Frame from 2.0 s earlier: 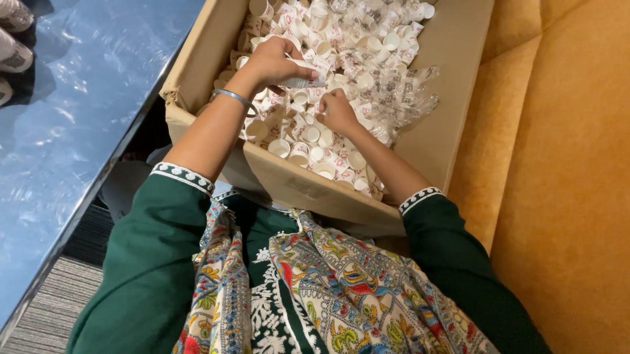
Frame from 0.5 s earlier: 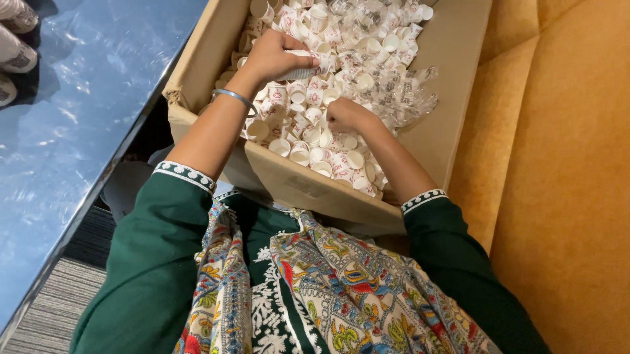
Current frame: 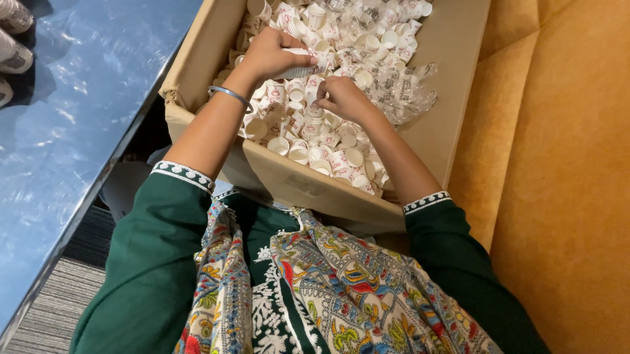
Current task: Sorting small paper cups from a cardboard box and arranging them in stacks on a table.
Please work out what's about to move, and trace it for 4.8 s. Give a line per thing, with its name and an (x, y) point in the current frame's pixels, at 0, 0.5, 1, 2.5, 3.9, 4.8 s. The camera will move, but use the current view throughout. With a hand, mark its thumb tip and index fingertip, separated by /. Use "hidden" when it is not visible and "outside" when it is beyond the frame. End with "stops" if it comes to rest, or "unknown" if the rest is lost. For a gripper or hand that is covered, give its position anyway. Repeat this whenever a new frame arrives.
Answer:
stack of nested white paper cups: (293, 65) (293, 63) (295, 64) (297, 73) (295, 66) (291, 77)
small white paper cup with red print: (314, 90) (330, 59) hidden hidden hidden hidden
left hand: (313, 63)/(303, 54) (314, 59)/(309, 54) (314, 65)/(304, 55) (313, 69)/(303, 61) (310, 60)/(300, 53) (307, 70)/(297, 77)
right hand: (317, 105)/(324, 100) (322, 69)/(328, 41) (324, 79)/(318, 76) (337, 56)/(325, 42) (336, 58)/(334, 59) (321, 83)/(331, 80)

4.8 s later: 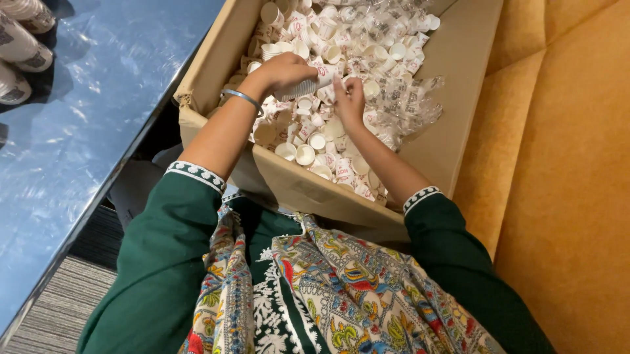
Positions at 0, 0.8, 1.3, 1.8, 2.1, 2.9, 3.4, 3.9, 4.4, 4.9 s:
stack of nested white paper cups: (300, 84) (300, 74) (301, 79) (299, 82) (303, 83) (300, 83) (295, 89) (295, 99) (294, 93) (292, 67)
small white paper cup with red print: hidden hidden hidden hidden hidden hidden (333, 91) (332, 95) (326, 80) hidden
left hand: (316, 77)/(306, 83) (325, 70)/(301, 75) (325, 76)/(297, 80) (321, 75)/(299, 81) (323, 80)/(303, 84) (319, 78)/(294, 82) (317, 88)/(295, 83) (310, 100)/(291, 92) (313, 90)/(288, 83) (310, 64)/(290, 62)
right hand: (328, 89)/(339, 87) (317, 98)/(315, 91) (305, 141)/(310, 126) (339, 72)/(339, 67) (350, 58)/(343, 55) (317, 101)/(318, 101) (329, 92)/(336, 77) (329, 103)/(328, 88) (334, 82)/(328, 69) (305, 95)/(306, 77)

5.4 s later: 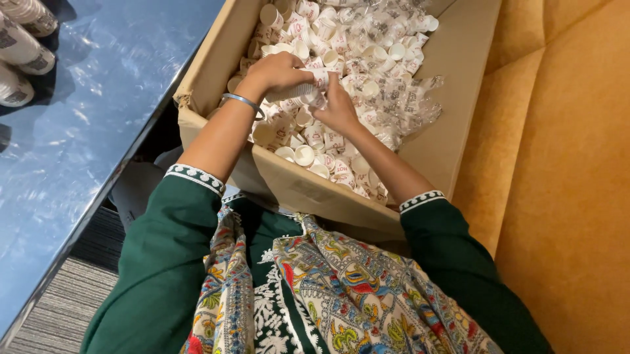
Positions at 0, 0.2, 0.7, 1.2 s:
stack of nested white paper cups: (294, 87) (297, 90) (304, 53) (297, 72)
small white paper cup with red print: (315, 98) (330, 86) hidden hidden
left hand: (312, 80)/(302, 75) (314, 85)/(303, 79) (316, 44)/(316, 35) (309, 63)/(313, 55)
right hand: (309, 107)/(319, 85) (320, 97)/(331, 74) (321, 94)/(319, 71) (307, 112)/(307, 107)

